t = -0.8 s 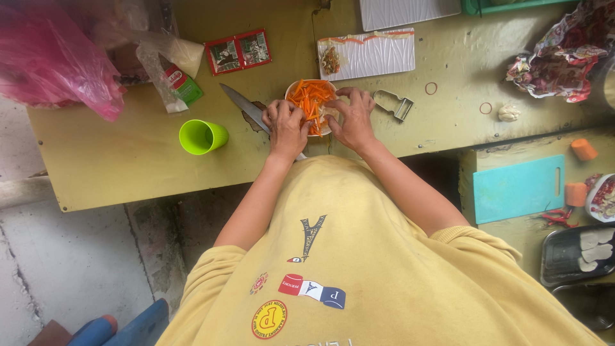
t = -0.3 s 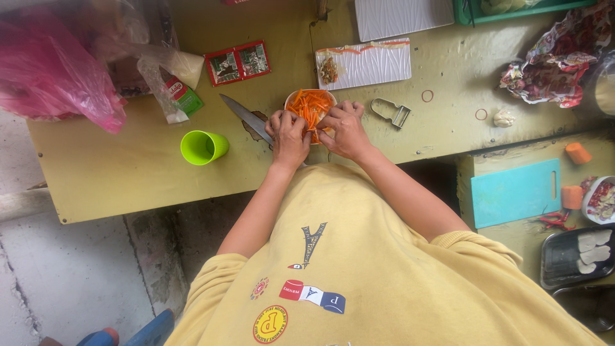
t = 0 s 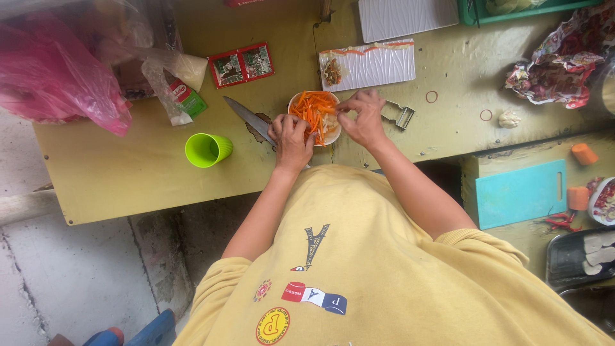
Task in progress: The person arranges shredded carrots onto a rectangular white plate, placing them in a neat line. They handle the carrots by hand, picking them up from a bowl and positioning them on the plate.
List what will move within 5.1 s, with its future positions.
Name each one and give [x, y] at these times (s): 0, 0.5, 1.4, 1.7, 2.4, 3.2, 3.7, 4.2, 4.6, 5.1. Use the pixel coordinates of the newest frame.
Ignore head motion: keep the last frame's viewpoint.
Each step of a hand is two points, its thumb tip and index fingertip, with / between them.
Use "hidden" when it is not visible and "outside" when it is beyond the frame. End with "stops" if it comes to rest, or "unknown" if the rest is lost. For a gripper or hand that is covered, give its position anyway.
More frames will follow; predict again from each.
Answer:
metal vegetable peeler: [398, 115] [398, 115] [398, 115] [398, 115] [398, 115] [398, 115] [398, 115] [403, 112] [376, 121] [352, 110]
pinch of carrot strips: [329, 110] [334, 82] [337, 76] [334, 78] [336, 70] stops
left hand: [314, 136]/[307, 129] [315, 136]/[309, 129] [316, 136]/[310, 129] [316, 136]/[310, 129] [319, 136]/[310, 126] [316, 135]/[308, 124] [383, 164]/[381, 134] [349, 141]/[340, 121] [318, 141]/[305, 122] [310, 128]/[293, 109]
right hand: [340, 112]/[337, 111] [349, 85]/[343, 83] [356, 71]/[346, 66] [351, 68]/[343, 65] [352, 97]/[329, 85] [347, 102]/[340, 77] [374, 141]/[378, 125] [388, 135]/[392, 117] [366, 143]/[368, 123] [344, 135]/[345, 117]

